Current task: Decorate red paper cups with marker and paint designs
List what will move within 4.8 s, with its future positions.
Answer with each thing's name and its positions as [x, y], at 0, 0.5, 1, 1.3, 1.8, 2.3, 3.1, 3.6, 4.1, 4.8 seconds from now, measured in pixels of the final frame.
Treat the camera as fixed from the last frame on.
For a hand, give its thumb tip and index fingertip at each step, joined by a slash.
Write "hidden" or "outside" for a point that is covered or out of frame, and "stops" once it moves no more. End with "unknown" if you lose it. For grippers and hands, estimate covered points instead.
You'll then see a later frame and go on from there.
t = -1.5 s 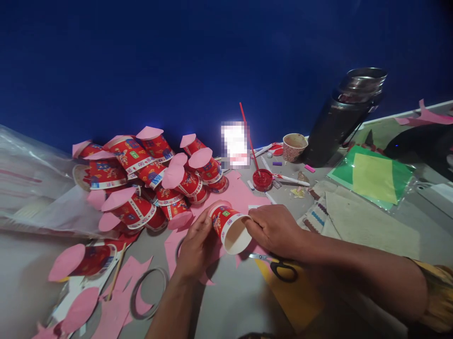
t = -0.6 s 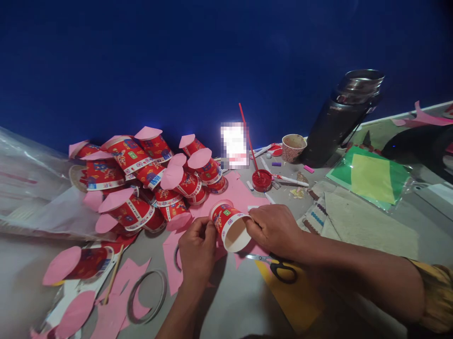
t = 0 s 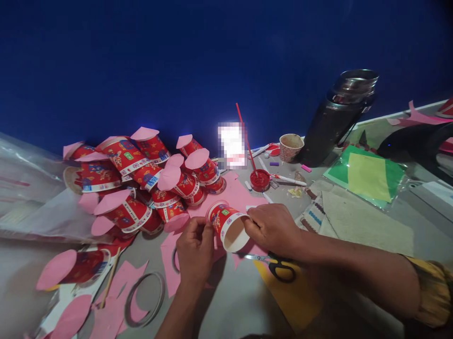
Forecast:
red paper cup with pink cone top: [227, 226] [227, 223] [227, 220] [230, 220] [241, 229] [243, 230] [249, 234] [246, 230] [246, 229] [254, 230]
left hand: [210, 223]/[212, 226] [200, 218]/[211, 222] [211, 222]/[211, 217] [217, 228]/[211, 216] [224, 237]/[228, 223] [232, 243]/[238, 232] [225, 225]/[228, 235] [238, 220]/[230, 241] [230, 224]/[232, 215] [244, 234]/[245, 209]
right hand: [245, 218]/[254, 227] [247, 217]/[255, 225] [248, 217]/[252, 222] [251, 219]/[248, 220] [265, 227]/[261, 229] [237, 246]/[233, 207] [261, 218]/[250, 199] [249, 246]/[238, 211] [247, 245]/[238, 210] [257, 238]/[273, 236]

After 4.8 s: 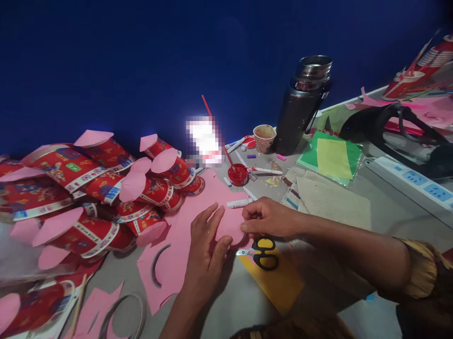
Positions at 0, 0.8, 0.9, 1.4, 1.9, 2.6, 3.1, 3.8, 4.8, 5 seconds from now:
left hand: [225, 233]/[223, 208] [225, 233]/[224, 208] [225, 234]/[223, 208] [225, 235]/[223, 208] [226, 235]/[223, 208] [226, 235]/[224, 208] [226, 236]/[219, 207] [228, 239]/[218, 249] [218, 223]/[209, 242] [214, 221]/[210, 222]
right hand: [234, 237]/[253, 230] [225, 214]/[243, 217] [225, 213]/[243, 216] [237, 240]/[254, 233] [239, 241]/[251, 240] [233, 238]/[249, 239] [233, 241]/[222, 210] [231, 238]/[220, 210] [231, 235]/[225, 206] [242, 215]/[248, 216]

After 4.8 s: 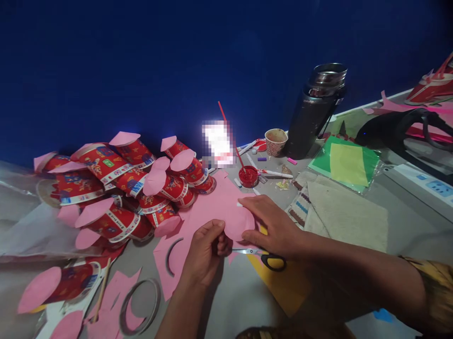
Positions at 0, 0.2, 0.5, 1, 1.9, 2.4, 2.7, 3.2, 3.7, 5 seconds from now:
red paper cup with pink cone top: [238, 226] [239, 226] [243, 225] [243, 225] [241, 224] [240, 224] [239, 225] [239, 226] [239, 224] [26, 127]
left hand: [229, 220]/[219, 237] [225, 218]/[221, 219] [228, 224]/[233, 208] [229, 226]/[232, 208] [239, 230]/[232, 204] [238, 231]/[232, 205] [226, 230]/[226, 209] [231, 234]/[227, 211] [231, 232]/[230, 213] [12, 119]/outside
right hand: [240, 232]/[236, 205] [252, 214]/[257, 216] [249, 231]/[259, 235] [249, 225]/[257, 228] [247, 226]/[237, 207] [246, 226]/[237, 208] [241, 230]/[231, 204] [246, 227]/[235, 201] [245, 227]/[237, 210] [256, 206]/[250, 200]

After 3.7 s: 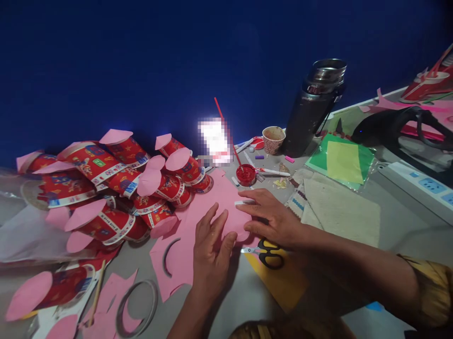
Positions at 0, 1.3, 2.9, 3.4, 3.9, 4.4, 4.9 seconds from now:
red paper cup with pink cone top: [237, 225] [44, 139] [141, 154] [156, 159] stops
left hand: [229, 232]/[227, 213] outside [109, 147]/[99, 134] [190, 318]/[201, 282] [195, 279]/[193, 258] [191, 264]/[195, 268] [188, 261]/[183, 247]
right hand: [243, 227]/[234, 210] [254, 206]/[247, 200] [251, 211]/[246, 206] [255, 206]/[254, 213] [253, 220]/[257, 228] [251, 226]/[258, 234] [250, 236]/[259, 240]

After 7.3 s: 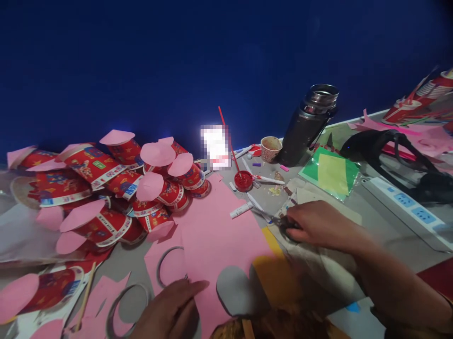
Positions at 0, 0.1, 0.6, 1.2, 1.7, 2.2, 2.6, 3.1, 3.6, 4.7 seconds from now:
black-handled scissors: [282, 221] [285, 216] [294, 217] stops
large pink paper sheet: [214, 244] [214, 245] [212, 245] [199, 247] [219, 231] [223, 234] [227, 234] [214, 255] [208, 269] [222, 251]
white glue stick: [241, 210] [241, 210] [239, 213] [253, 197] [252, 205] [251, 205] [250, 206] [254, 198] [252, 200] [251, 207]
thin gray tape ring: [173, 267] [173, 267] [173, 267] [173, 267] [173, 267] [173, 267] [173, 267] [173, 267] [173, 267] [157, 271]
right hand: [292, 229]/[296, 229] [296, 221]/[302, 222] [249, 211]/[245, 212] [255, 203]/[254, 198] [252, 208]/[253, 204] [252, 209]/[253, 206] [251, 211]/[252, 208] [254, 202]/[254, 199] [253, 205]/[253, 201] [251, 211]/[254, 208]

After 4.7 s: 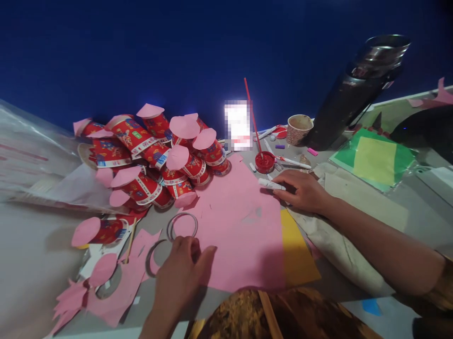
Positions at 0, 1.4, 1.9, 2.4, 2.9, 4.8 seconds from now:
large pink paper sheet: [237, 228] [237, 228] [237, 228] [237, 228] [237, 228] [229, 200]
white glue stick: [271, 185] [305, 145] [287, 165] [289, 166] stops
right hand: [270, 190]/[273, 188] [302, 154]/[301, 150] [287, 172]/[289, 170] [288, 173]/[291, 172] [285, 174]/[294, 175] [249, 240]/[245, 229]

